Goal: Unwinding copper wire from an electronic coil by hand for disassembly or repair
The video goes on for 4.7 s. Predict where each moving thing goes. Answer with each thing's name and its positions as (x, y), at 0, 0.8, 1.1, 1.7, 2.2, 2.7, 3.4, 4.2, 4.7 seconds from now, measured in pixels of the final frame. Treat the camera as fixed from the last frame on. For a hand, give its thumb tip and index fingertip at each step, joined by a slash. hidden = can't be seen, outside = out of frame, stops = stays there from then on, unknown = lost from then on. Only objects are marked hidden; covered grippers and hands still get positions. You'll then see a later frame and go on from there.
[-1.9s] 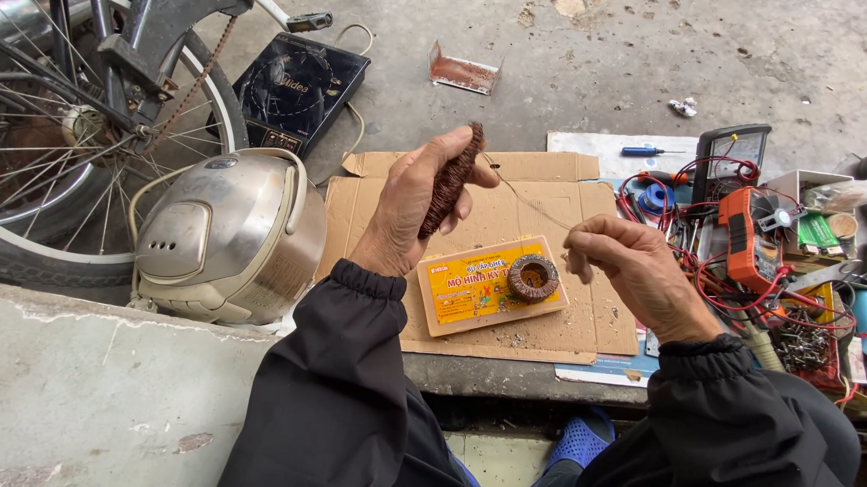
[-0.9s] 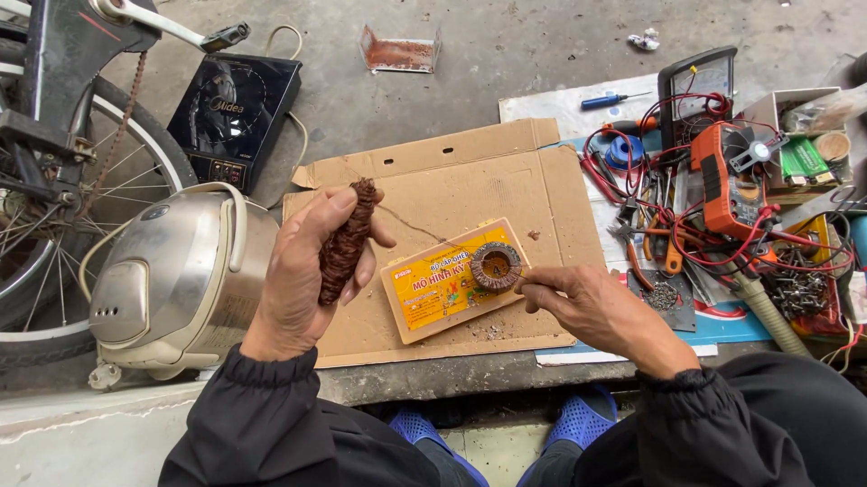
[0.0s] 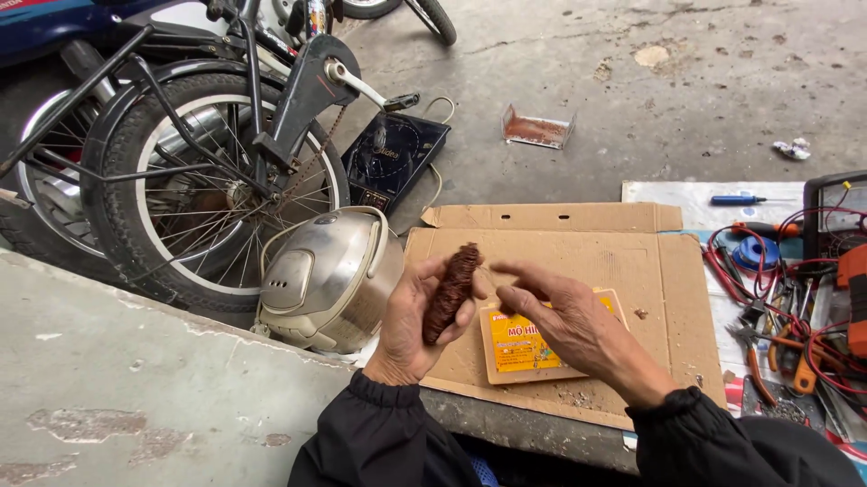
elongated bundle of wound copper wire: (451, 292) (513, 278) (514, 279) (546, 280) (559, 289) (578, 268) (608, 255) (615, 242) (606, 245)
left hand: (433, 255)/(474, 256) (527, 293)/(508, 241) (505, 284)/(518, 298) (535, 278)/(546, 299) (559, 289)/(553, 290) (573, 288)/(559, 247) (638, 324)/(624, 296) (583, 304)/(593, 306) (588, 251)/(604, 271)
right hand: (508, 287)/(491, 262) (532, 274)/(520, 291) (535, 273)/(518, 285) (565, 274)/(559, 283) (583, 272)/(579, 270) (597, 282)/(589, 264) (622, 260)/(623, 248) (628, 247)/(634, 233) (621, 250)/(625, 235)

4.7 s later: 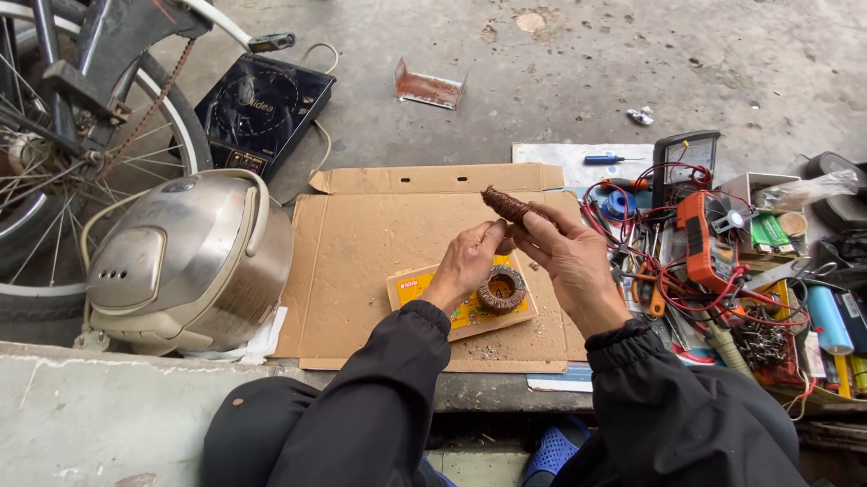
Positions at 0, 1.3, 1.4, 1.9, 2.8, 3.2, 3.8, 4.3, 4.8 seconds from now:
elongated bundle of wound copper wire: (516, 212) (526, 277) (519, 278) (528, 245) (524, 279) (524, 282) (538, 262) (542, 266) (531, 260)
left hand: (499, 219)/(513, 240) (528, 251)/(529, 244) (526, 251)/(529, 241) (526, 270)/(530, 264) (501, 284)/(506, 278) (506, 263)/(507, 262) (508, 254)/(507, 254) (513, 257)/(513, 256) (517, 287)/(514, 277)
right hand: (531, 218)/(534, 203) (545, 258)/(538, 265) (546, 260)/(538, 268) (553, 250)/(548, 240) (536, 266)/(532, 267) (541, 263)/(536, 270) (541, 252)/(541, 252) (549, 248)/(544, 251) (536, 242)/(545, 249)

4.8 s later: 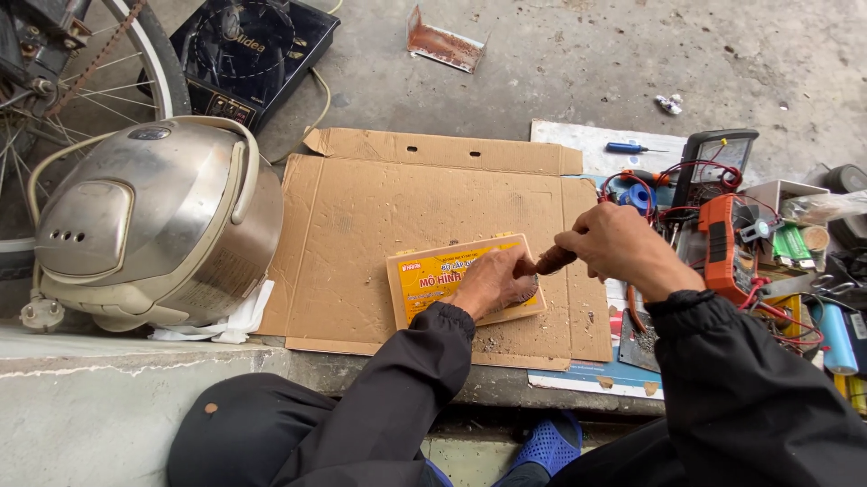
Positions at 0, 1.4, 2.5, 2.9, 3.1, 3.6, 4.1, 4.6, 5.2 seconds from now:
elongated bundle of wound copper wire: (557, 257) (582, 241) (566, 241) (550, 262) (554, 275) (536, 301) (536, 257) (506, 236) (508, 256)
left hand: (532, 281)/(529, 270) (544, 276)/(542, 274) (534, 280)/(534, 272) (537, 282)/(543, 278) (535, 278)/(543, 279) (534, 282)/(535, 277) (522, 272)/(529, 265) (495, 267)/(500, 252) (517, 271)/(512, 235)
right hand: (567, 238)/(572, 246) (615, 238)/(594, 252) (603, 233)/(585, 254) (571, 251)/(578, 268) (556, 265)/(569, 274) (565, 288)/(560, 294) (568, 250)/(556, 260) (535, 221)/(534, 237) (525, 218)/(534, 255)

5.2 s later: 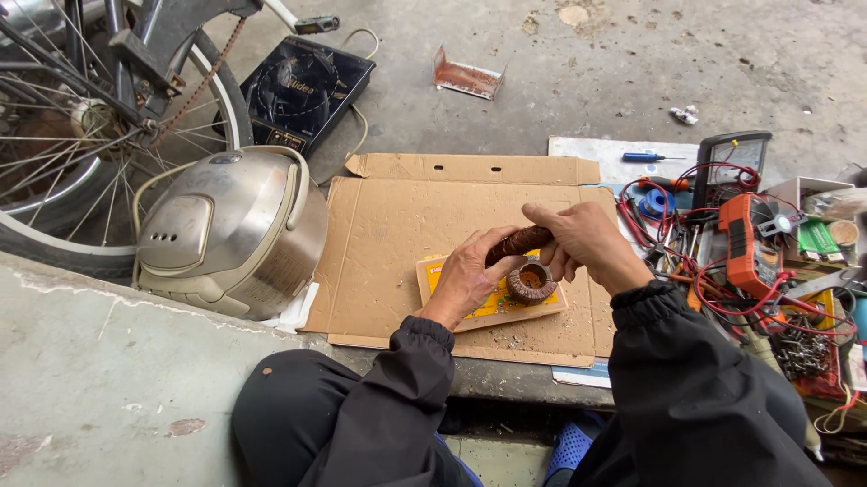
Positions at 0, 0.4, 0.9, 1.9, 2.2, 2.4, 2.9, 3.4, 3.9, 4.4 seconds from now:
elongated bundle of wound copper wire: (518, 243) (499, 221) (502, 227) (512, 212) (514, 208) (508, 209) (523, 192) (490, 185) (471, 186) (491, 194)
left hand: (524, 253)/(520, 224) (495, 219)/(496, 218) (490, 202)/(509, 223) (522, 222)/(510, 207) (509, 187)/(518, 197) (498, 176)/(520, 199) (535, 191)/(525, 180) (480, 159)/(495, 188) (456, 148)/(483, 180) (497, 179)/(503, 185)
right hand: (531, 209)/(544, 244) (560, 205)/(563, 225) (537, 209)/(526, 195) (541, 194)/(539, 200) (558, 184)/(540, 193) (558, 180)/(537, 186) (557, 169)/(548, 184) (517, 206)/(514, 203) (524, 200)/(522, 203) (512, 193)/(508, 195)

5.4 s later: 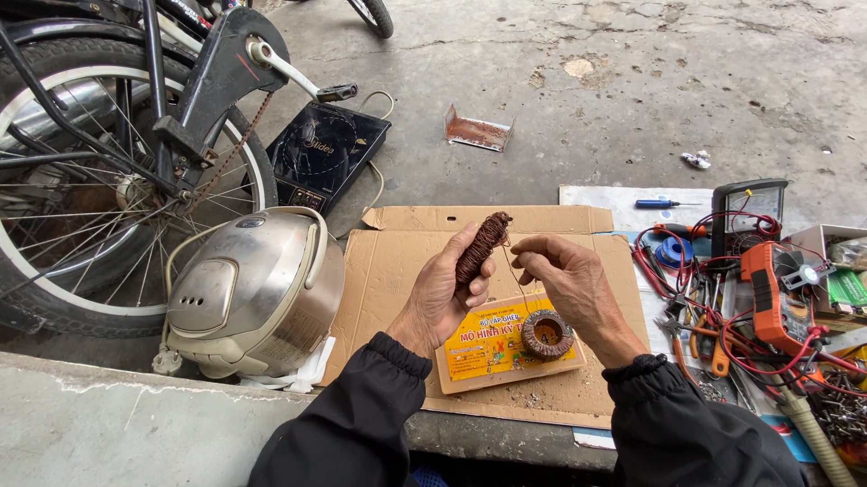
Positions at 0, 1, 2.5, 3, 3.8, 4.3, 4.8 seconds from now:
elongated bundle of wound copper wire: (480, 249) (458, 281) (421, 242) (409, 244) (457, 276) (454, 298) (401, 238)
left hand: (468, 224)/(492, 241) (465, 275)/(468, 274) (425, 212)/(431, 233) (403, 212)/(422, 230) (452, 238)/(477, 256) (461, 267)/(474, 290) (389, 196)/(424, 213)
right hand: (523, 260)/(513, 251) (529, 293)/(511, 245) (497, 327)/(491, 333) (501, 330)/(496, 333) (490, 258)/(484, 263) (515, 257)/(510, 249) (508, 269)/(505, 267)

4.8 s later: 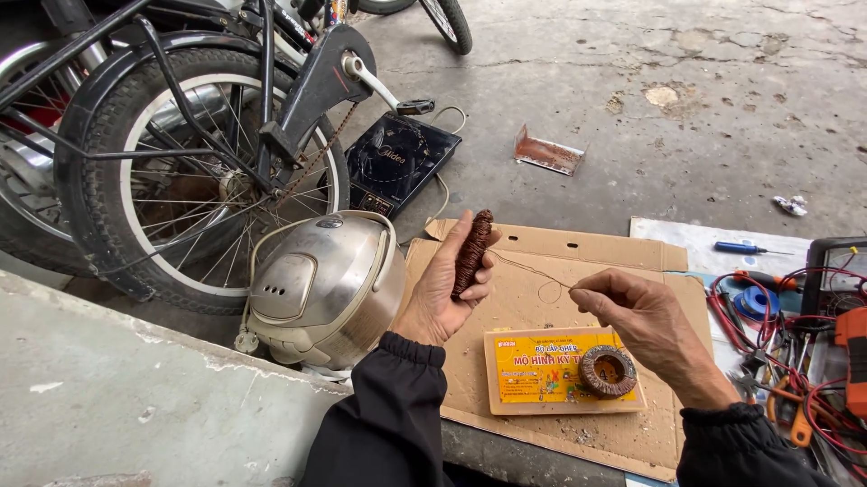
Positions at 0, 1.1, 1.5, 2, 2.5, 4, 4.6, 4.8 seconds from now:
elongated bundle of wound copper wire: (471, 253) (454, 237) (467, 238) (465, 237) (428, 221) (346, 151) (417, 177) (424, 207)
ring-shaped toroidal coil: (607, 372) (607, 372) (607, 372) (607, 372) (607, 372) (607, 361) (624, 407) (637, 444)
left hand: (465, 211)/(497, 230) (457, 209)/(466, 210) (471, 212)/(482, 211) (469, 210)/(481, 212) (424, 191)/(437, 190) (365, 136)/(371, 155) (411, 126)/(441, 143) (422, 191)/(445, 183)
right hand: (579, 296)/(575, 293) (550, 283)/(562, 258) (545, 247)/(546, 247) (597, 228)/(581, 231) (569, 263)/(573, 224) (589, 373)/(610, 353) (452, 261)/(466, 205) (519, 271)/(510, 266)

